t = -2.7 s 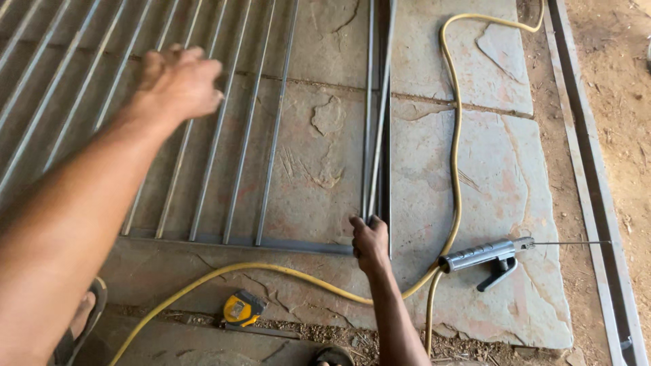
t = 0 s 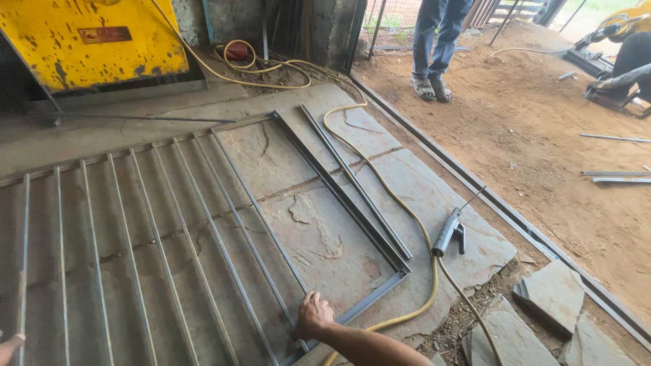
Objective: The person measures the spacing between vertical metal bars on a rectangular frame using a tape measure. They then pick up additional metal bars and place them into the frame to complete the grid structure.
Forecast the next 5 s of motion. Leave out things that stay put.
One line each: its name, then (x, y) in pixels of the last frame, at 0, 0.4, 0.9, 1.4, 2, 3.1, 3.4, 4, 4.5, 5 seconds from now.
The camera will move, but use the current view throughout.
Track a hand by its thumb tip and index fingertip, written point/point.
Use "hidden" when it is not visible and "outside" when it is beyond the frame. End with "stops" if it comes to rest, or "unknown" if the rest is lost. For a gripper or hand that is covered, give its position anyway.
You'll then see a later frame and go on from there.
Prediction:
pair of thin steel rods: (259, 226) (258, 226) (256, 215) (314, 174) (352, 158) (350, 188) stops
pair of thin steel rods: (206, 249) (206, 249) (206, 249) (206, 249) (206, 249) (206, 249) (206, 249) (206, 249) (206, 249) (218, 243)
left hand: (61, 307)/(31, 316) (63, 305)/(32, 316) (61, 301)/(37, 295) (54, 302)/(30, 297) (11, 347)/outside (103, 298)/(82, 296) (110, 304)/(89, 299) (104, 306)/(82, 300) stops
right hand: (292, 340)/(316, 295) (310, 316)/(313, 310) (293, 296)/(300, 302) (325, 247)/(333, 256) (402, 232)/(404, 223) (245, 350)/(270, 294) outside/(249, 320) outside/(251, 318) outside/(248, 319) outside/(254, 312)

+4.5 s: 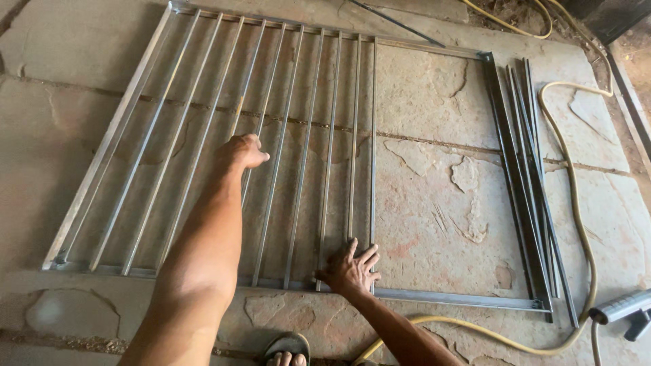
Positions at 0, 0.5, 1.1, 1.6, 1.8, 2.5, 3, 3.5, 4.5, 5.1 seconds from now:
pair of thin steel rods: (363, 163) (365, 160) (362, 155) (378, 159) (400, 157) (558, 177) (559, 182) (538, 163) stops
bunch of three steel rods: (175, 140) (175, 140) (175, 140) (175, 140) (175, 140) (175, 140) (175, 140) (175, 140) (189, 133) (192, 135)
left hand: (267, 158)/(256, 146) (268, 157)/(257, 145) (272, 157)/(260, 144) (280, 163)/(270, 151) (277, 165)/(268, 153) (247, 180)/(234, 172) (232, 145)/(218, 131) (228, 142)/(213, 127) (203, 239)/(141, 219) (200, 248)/(140, 239)
right hand: (315, 276)/(358, 238) (324, 268)/(364, 236) (352, 256)/(367, 251) (371, 234)/(372, 250) (384, 239)/(382, 253) (523, 256)/(521, 273) (552, 295)/(568, 296) (542, 248)/(551, 248) (418, 290)/(408, 282) (423, 295)/(412, 285)

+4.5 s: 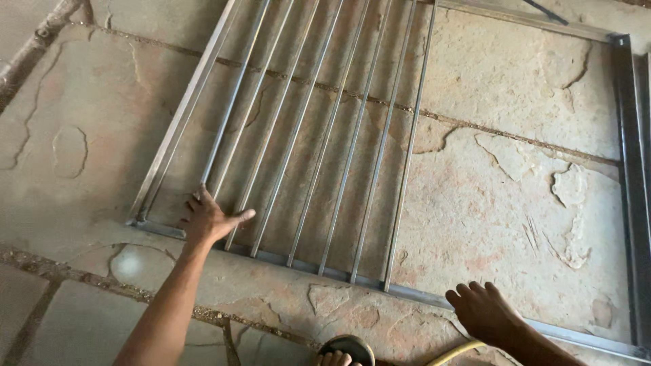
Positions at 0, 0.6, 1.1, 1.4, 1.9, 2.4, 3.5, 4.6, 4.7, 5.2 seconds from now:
bunch of three steel rods: (249, 107) (251, 108) (249, 116) (255, 119) (256, 128) (245, 135) (125, 164) (132, 163) stops
pair of thin steel rods: (314, 120) (314, 120) (314, 120) (314, 120) (314, 120) (314, 120) (314, 120) (304, 139) (297, 138) (281, 138)
left hand: (249, 212)/(197, 183) (245, 219)/(194, 202) (241, 215)/(201, 208) (231, 212)/(210, 212) (245, 215)/(237, 222) (245, 236)/(242, 245) (105, 266)/(81, 264) (272, 241)/(261, 234) (270, 238)/(258, 230) (270, 235)/(267, 242)
right hand: (462, 310)/(452, 298) (468, 317)/(457, 303) (472, 316)/(459, 301) (472, 318)/(460, 303) (484, 328)/(474, 315) (472, 327)/(461, 314) (484, 324)/(475, 307) (470, 313)/(464, 302) (471, 312)/(465, 302) (478, 318)/(469, 303)

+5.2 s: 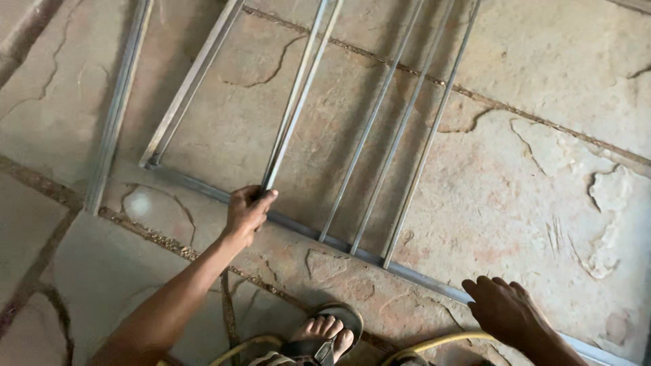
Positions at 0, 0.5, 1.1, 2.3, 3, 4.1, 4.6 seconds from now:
pair of thin steel rods: (300, 86) (134, 88) (132, 97) hidden (125, 93) stops
pair of thin steel rods: (393, 112) (393, 112) (393, 112) (393, 108) (349, 87) (130, 96) (147, 157)
left hand: (273, 192)/(269, 198) (143, 174)/(142, 176) (146, 183)/(130, 183) (332, 216)/(323, 201) (316, 195)/(307, 207) (166, 170)/(159, 170) (293, 213)/(292, 202)
right hand: (472, 307)/(467, 291) (460, 300)/(456, 285) (464, 304)/(460, 289) (458, 295)/(454, 287) (457, 293)/(450, 278) (465, 299)/(460, 286) (454, 304)/(450, 293)

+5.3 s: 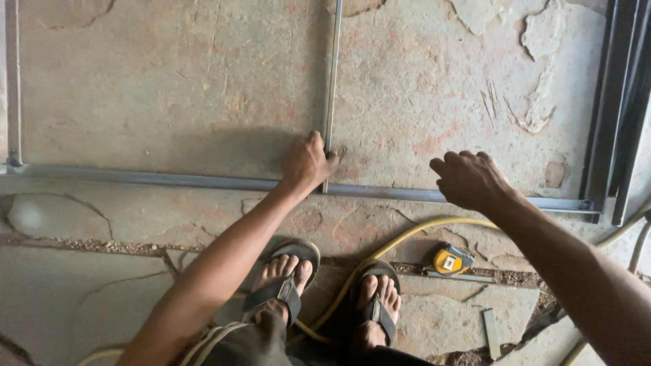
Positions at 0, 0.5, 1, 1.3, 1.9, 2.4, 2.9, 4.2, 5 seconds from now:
single thin steel rod: (335, 56) (328, 41) (335, 36) (329, 33) (326, 45) (316, 68) (313, 79) (337, 34) (343, 50)
left hand: (331, 152)/(317, 150) (315, 155)/(312, 160) (321, 159)/(324, 167) (320, 159)/(324, 169) (325, 153)/(321, 161) (314, 132)/(306, 139) (314, 163)/(298, 165) (329, 194)/(313, 195) (304, 221)/(294, 207)
right hand: (440, 181)/(439, 172) (441, 201)/(436, 195) (443, 207)/(440, 199) (445, 201)/(443, 194) (439, 198)/(438, 189) (435, 176)/(436, 168) (428, 173)/(429, 166) (438, 193)/(435, 181) outside

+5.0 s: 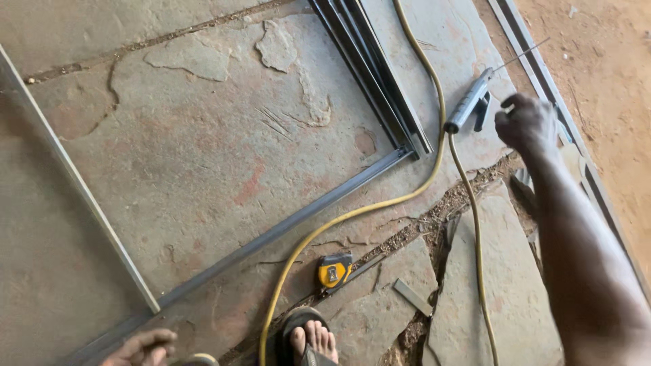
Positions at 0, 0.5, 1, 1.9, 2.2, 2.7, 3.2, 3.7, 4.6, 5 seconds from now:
welding electrode holder with yellow cable: (469, 102) (490, 94) (523, 125) (424, 177) (428, 224) stops
yellow tape measure: (334, 270) (334, 270) (334, 270) (334, 270) (333, 247) (388, 228) hidden hidden outside outside
right hand: (490, 118)/(495, 112) (464, 112)/(477, 118) (473, 146)/(497, 144) (400, 194)/(431, 176) (323, 264)/(344, 226) (390, 208)/(394, 202) (450, 158)/(444, 132) (445, 152)/(462, 113) outside outside

